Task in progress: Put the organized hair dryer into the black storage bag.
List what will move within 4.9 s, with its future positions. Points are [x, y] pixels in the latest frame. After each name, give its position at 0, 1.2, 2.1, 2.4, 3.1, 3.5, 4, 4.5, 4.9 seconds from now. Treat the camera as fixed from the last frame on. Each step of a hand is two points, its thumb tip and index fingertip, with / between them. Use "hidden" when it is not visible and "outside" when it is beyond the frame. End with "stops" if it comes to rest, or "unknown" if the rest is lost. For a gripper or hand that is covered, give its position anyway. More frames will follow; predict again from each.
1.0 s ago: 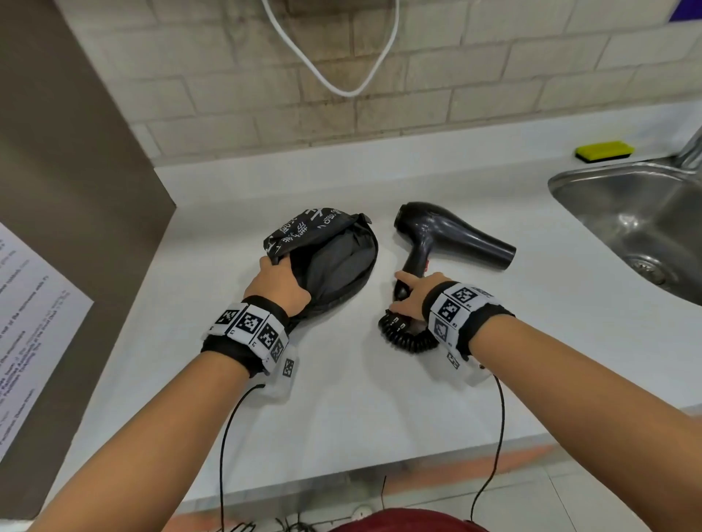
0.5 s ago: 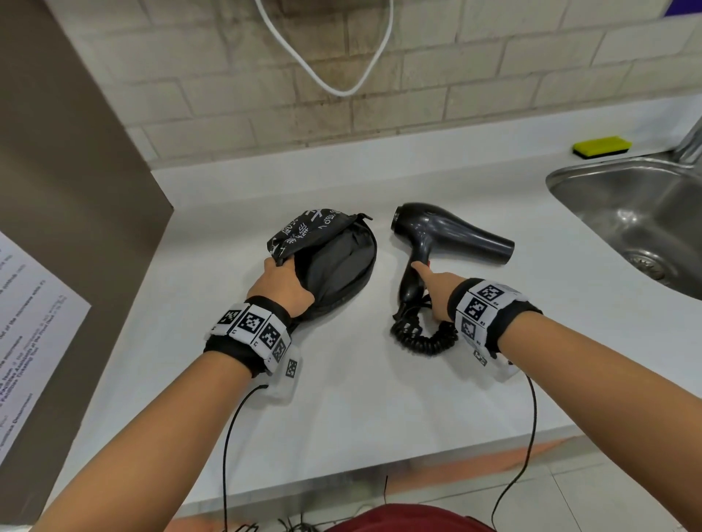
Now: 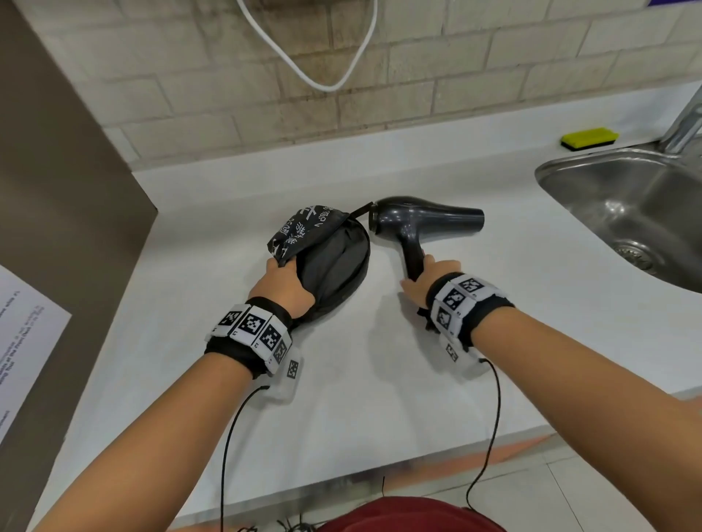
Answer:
black hair dryer with coiled cord: [410, 223] [399, 133] [358, 165] [341, 178] [336, 179] [330, 180] [368, 212] hidden hidden
black zippered storage bag: [322, 257] [317, 249] [319, 274] [322, 271] [327, 243] [345, 226] [358, 199] [345, 204] [370, 225]
left hand: [306, 295]/[295, 255] [270, 259]/[282, 222] [260, 259]/[271, 224] [252, 241]/[265, 216] [250, 162]/[288, 117] [262, 144]/[265, 166] [367, 191]/[353, 120] [303, 196]/[273, 120] [320, 215]/[293, 145]
right hand: [404, 283]/[427, 261] [415, 207]/[416, 197] [402, 256]/[375, 246] [404, 253]/[377, 248] [386, 254]/[375, 241] [385, 241]/[367, 213] [396, 247]/[369, 234] [399, 208]/[414, 215] [418, 149]/[416, 148]

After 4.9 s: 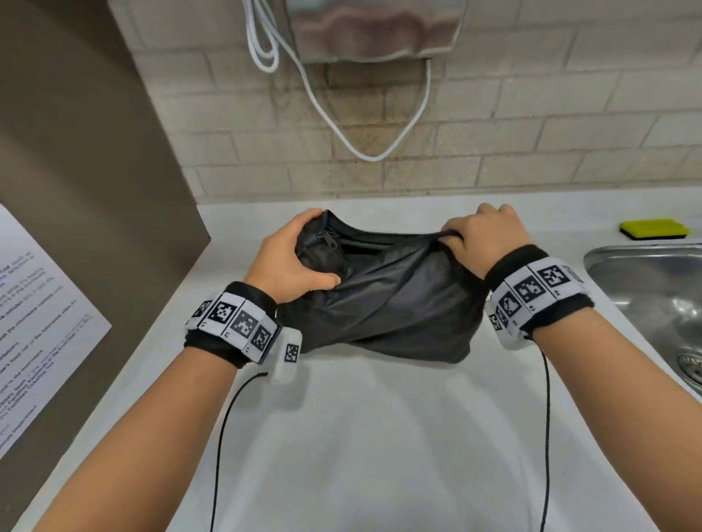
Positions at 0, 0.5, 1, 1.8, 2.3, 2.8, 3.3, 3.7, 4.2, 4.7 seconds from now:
black zippered storage bag: [384, 294] [387, 296] [360, 304] [346, 312] [358, 303] [367, 310] [301, 261] [259, 252] [264, 266] [260, 262]
left hand: [336, 278]/[323, 211] [338, 269]/[338, 239] [312, 256]/[315, 233] [316, 268]/[322, 246] [279, 246]/[296, 234] [273, 249]/[286, 245] [178, 226]/[211, 225] [178, 207]/[187, 205] [223, 239]/[211, 218] [219, 289]/[227, 257]
right hand: [443, 229]/[443, 225] [453, 228]/[444, 233] [336, 261]/[339, 258] [328, 244]/[341, 269] [416, 234]/[417, 259] [475, 234]/[469, 242] [394, 183]/[392, 190] [321, 191]/[318, 194] [302, 223]/[307, 213] [294, 278]/[287, 252]

